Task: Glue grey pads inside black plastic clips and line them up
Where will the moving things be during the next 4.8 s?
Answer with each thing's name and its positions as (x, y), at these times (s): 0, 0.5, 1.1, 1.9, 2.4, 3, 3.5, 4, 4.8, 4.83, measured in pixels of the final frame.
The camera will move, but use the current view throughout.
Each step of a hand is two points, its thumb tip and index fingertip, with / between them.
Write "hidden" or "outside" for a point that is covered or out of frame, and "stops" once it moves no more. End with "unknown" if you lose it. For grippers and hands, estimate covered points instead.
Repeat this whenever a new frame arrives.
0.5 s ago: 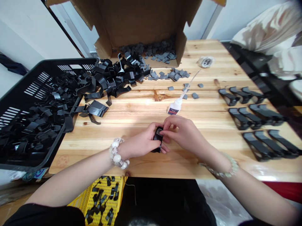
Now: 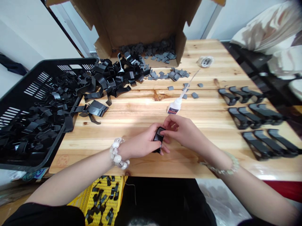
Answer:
black plastic clip with grey pad: (159, 139) (160, 140) (151, 126) (159, 129) (162, 140) (161, 141) (162, 140) (289, 153) outside outside
left hand: (165, 144)/(168, 131) (166, 145)/(169, 135) (156, 119)/(159, 117) (160, 121)/(163, 115) (163, 127)/(153, 137) (164, 128)/(155, 138) (165, 130)/(155, 139) (166, 133)/(152, 140) (168, 137)/(155, 143) (168, 139)/(155, 144)
right hand: (162, 132)/(166, 129) (163, 135)/(166, 128) (158, 140)/(158, 136) (160, 135)/(159, 139) (164, 144)/(162, 151) (164, 144)/(161, 151) (165, 144)/(163, 151) (280, 132)/(267, 134) outside/(292, 141) outside/(292, 141)

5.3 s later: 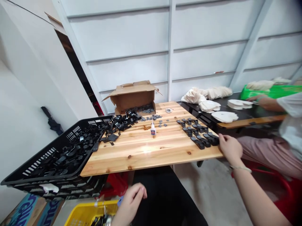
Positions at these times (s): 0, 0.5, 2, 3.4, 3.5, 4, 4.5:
black plastic clip with grey pad: (215, 138) (214, 138) (207, 134) stops
black plastic clip: (111, 138) (111, 138) (111, 138) (126, 128) (135, 129) (142, 136) (143, 139)
small grey pad: (160, 126) (160, 126) (160, 126) (161, 126) (163, 123) (160, 123) (150, 136)
left hand: (144, 186)/(144, 198) (135, 188)/(138, 202) (137, 148)/(138, 156) (128, 129)/(126, 131) (137, 134)/(135, 137) (144, 145)/(142, 145) (139, 141)/(146, 137)
right hand: (220, 135)/(220, 138) (220, 137)/(222, 139) (200, 123)/(201, 122) (161, 127)/(160, 126) (162, 124)/(161, 124) (158, 123)/(157, 123) (149, 137)/(147, 136)

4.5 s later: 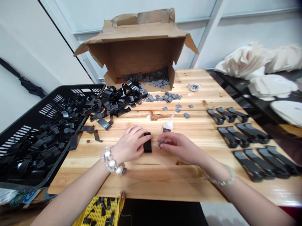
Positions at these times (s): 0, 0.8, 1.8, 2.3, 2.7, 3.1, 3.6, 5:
small grey pad: (161, 143) (164, 142) (159, 140) (186, 124) (184, 123) (184, 122) hidden hidden
white glue bottle: (168, 127) (168, 127) (168, 127) (168, 127) (168, 127) (168, 127) (169, 127) (197, 119)
left hand: (141, 143)/(153, 137) (148, 141)/(148, 143) (154, 144)/(157, 144) (151, 138)/(151, 140) (151, 138)/(150, 140) (151, 139)/(150, 140) stops
right hand: (161, 146)/(157, 144) (164, 142)/(165, 143) (160, 140)/(161, 140) (185, 123)/(189, 120) (180, 124)/(181, 122) (182, 122)/(182, 118) (167, 135)/(167, 131) (193, 116)/(192, 116)

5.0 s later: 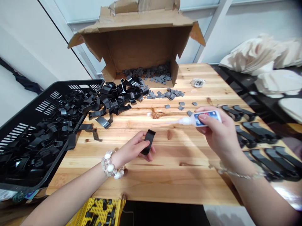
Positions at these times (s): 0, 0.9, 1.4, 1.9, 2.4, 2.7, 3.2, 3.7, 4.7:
black plastic clip: (148, 142) (151, 147) (151, 148) (151, 148) (150, 148) (150, 148) (150, 148) (150, 148) (146, 138)
white glue bottle: (204, 119) (201, 124) (201, 124) (201, 124) (203, 125) (202, 126) (203, 125) (205, 123) (185, 115)
left hand: (151, 140)/(150, 138) (155, 147)/(154, 144) (155, 147)/(155, 144) (155, 147)/(155, 145) (153, 146)/(153, 145) (153, 146)/(153, 145) (153, 146)/(154, 144) (154, 146)/(153, 144) (149, 137)/(147, 136)
right hand: (199, 115)/(198, 115) (193, 122)/(199, 118) (193, 122)/(198, 118) (192, 123)/(197, 119) (194, 123)/(200, 118) (192, 124)/(199, 120) (193, 124)/(199, 119) (197, 120)/(202, 117) (190, 110)/(187, 116)

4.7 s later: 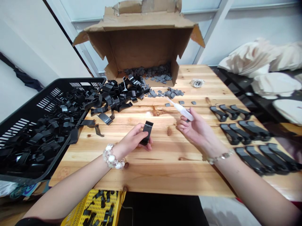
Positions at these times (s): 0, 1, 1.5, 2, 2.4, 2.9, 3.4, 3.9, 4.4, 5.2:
black plastic clip: (147, 133) (143, 130) (144, 130) (145, 131) (147, 133) (149, 135) (153, 139) (152, 137) (151, 135) (155, 138)
small grey pad: hidden hidden hidden hidden hidden (179, 138) (165, 140) (161, 143) (158, 143) (159, 135)
white glue bottle: (185, 112) (184, 112) (186, 110) (170, 119) stops
left hand: (150, 132)/(148, 131) (148, 129)/(146, 127) (148, 130)/(146, 127) (149, 130)/(147, 129) (150, 132)/(148, 131) (152, 134)/(151, 133) (157, 140)/(155, 136) (155, 139)/(155, 135) (153, 138)/(154, 134) (158, 143)/(157, 139)
right hand: (189, 107)/(186, 113) (184, 115)/(185, 114) (185, 112)/(185, 113) (168, 125)/(173, 127) (170, 126)/(171, 125) (179, 141)/(176, 136) (166, 139)/(165, 140) (168, 142)/(164, 147) (165, 146)/(161, 147) (161, 136)/(165, 138)

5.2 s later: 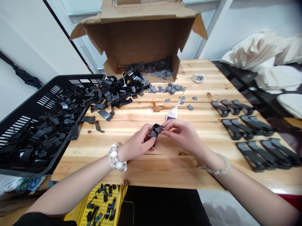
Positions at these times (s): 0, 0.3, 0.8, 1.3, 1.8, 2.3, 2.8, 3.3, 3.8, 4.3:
black plastic clip: (155, 134) (155, 134) (155, 134) (155, 135) (156, 136) (157, 136) (157, 138) (156, 136) (154, 141) (159, 150)
left hand: (158, 138)/(158, 134) (157, 139)/(158, 134) (157, 140)/(158, 135) (158, 142)/(159, 135) (158, 143)/(159, 136) (158, 143)/(161, 137) (160, 143)/(160, 138) (159, 139)/(158, 136) (160, 137)/(159, 139) (163, 142)/(161, 146)
right hand: (161, 131)/(165, 133) (161, 132)/(164, 134) (161, 132)/(163, 134) (161, 131)/(166, 135) (161, 132)/(166, 131) (161, 135)/(163, 132) (160, 132)/(159, 136) (161, 131)/(158, 128) (161, 132)/(159, 133) (159, 137)/(158, 140)

